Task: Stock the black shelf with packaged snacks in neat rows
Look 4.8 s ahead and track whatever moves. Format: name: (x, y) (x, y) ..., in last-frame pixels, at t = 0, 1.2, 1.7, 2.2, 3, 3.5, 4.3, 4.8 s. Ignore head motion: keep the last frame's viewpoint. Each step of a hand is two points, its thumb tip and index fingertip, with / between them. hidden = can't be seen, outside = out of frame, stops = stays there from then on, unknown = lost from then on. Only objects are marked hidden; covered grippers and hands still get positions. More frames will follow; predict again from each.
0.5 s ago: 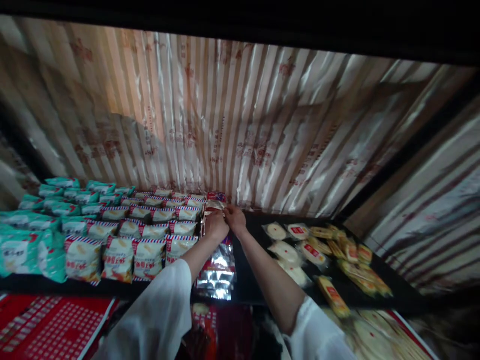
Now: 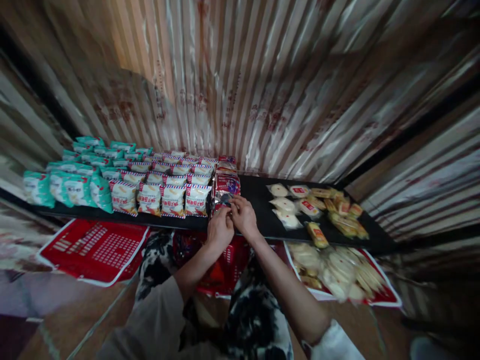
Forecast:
red and silver foil snack pouch: hidden hidden hidden (197, 249) (221, 241) (241, 203) (232, 164) (228, 165)

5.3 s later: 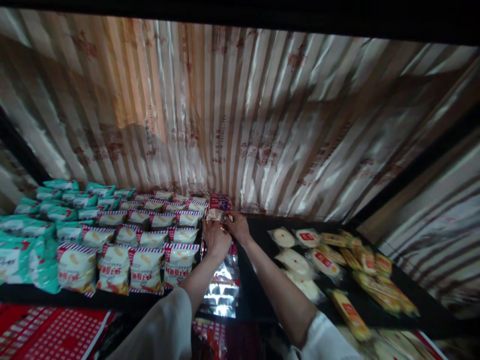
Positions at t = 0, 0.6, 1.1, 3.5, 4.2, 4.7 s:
red and silver foil snack pouch: hidden hidden hidden (180, 348) (230, 288) (233, 239)
left hand: (222, 231)/(224, 225) (236, 263)/(239, 248) outside outside (218, 359)/(207, 332) (233, 281)/(239, 266)
right hand: (228, 218)/(223, 214) (239, 243)/(232, 237) outside/(227, 337) outside (246, 338)/(240, 316) (244, 243)/(240, 235)

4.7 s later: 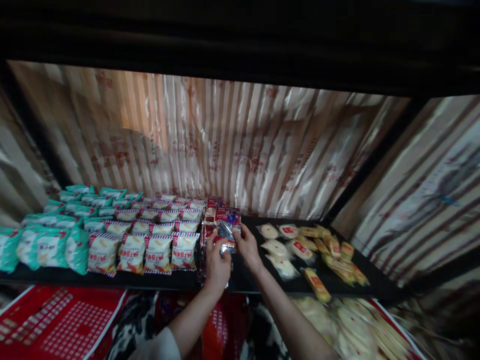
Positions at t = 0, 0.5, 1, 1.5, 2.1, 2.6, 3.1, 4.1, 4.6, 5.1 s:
red and silver foil snack pouch: (227, 231) (216, 219) (216, 221) (216, 221) (210, 217) stops
left hand: (226, 253)/(230, 242) (221, 241)/(223, 231) (217, 243)/(217, 230) (220, 246)/(221, 233) (219, 270)/(226, 260) (226, 240)/(221, 226) (230, 241)/(225, 228) (224, 243)/(221, 229) stops
right hand: (234, 228)/(232, 224) (225, 222)/(224, 222) (226, 224)/(228, 217) (230, 225)/(229, 221) (241, 257)/(239, 248) (213, 209)/(211, 206) unknown

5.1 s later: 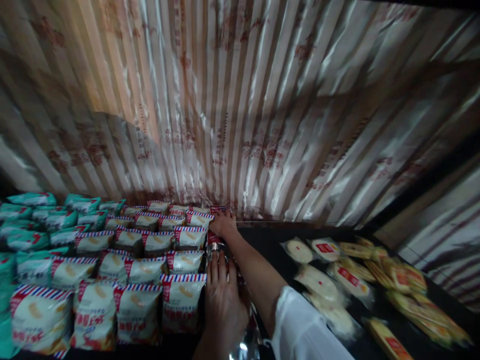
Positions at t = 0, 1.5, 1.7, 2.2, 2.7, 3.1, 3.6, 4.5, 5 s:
left hand: (245, 283)/(233, 259) (242, 288)/(234, 264) (242, 290)/(233, 264) (243, 290)/(234, 262) (244, 289)/(236, 264) (245, 292)/(239, 266) (245, 295)/(241, 268) (241, 293)/(239, 267) (241, 294)/(238, 268)
right hand: (210, 221)/(211, 216) (224, 246)/(218, 239) (225, 250)/(218, 243) (238, 251)/(230, 243) (260, 287)/(249, 276) (262, 303)/(250, 289) (256, 271)/(242, 259) (252, 258)/(239, 249) (244, 250)/(228, 252)

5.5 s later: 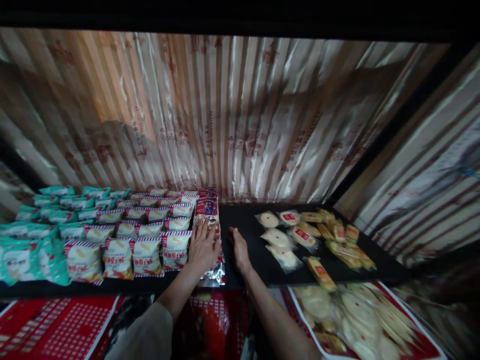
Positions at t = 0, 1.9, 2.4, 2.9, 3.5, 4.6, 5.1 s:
red and silver foil snack pouch: hidden hidden (169, 331) (198, 295) (219, 246) (211, 232) (208, 230)
left hand: (218, 240)/(215, 224) (185, 326)/(190, 319) outside outside/(181, 347) (205, 278)/(198, 259) (206, 260)/(211, 242) (209, 256)/(211, 238)

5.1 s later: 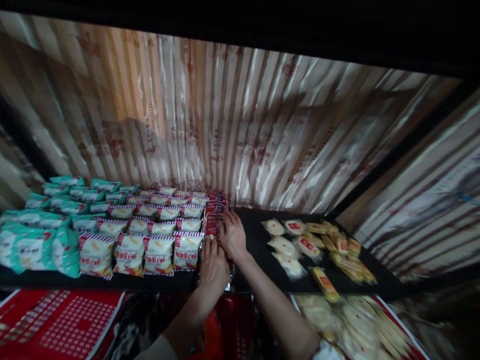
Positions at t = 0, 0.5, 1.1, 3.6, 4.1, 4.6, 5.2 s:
red and silver foil snack pouch: hidden hidden hidden hidden (182, 328) (184, 331) (231, 310)
right hand: (222, 223)/(220, 215) (213, 215)/(215, 208) (213, 212)/(214, 208) unknown

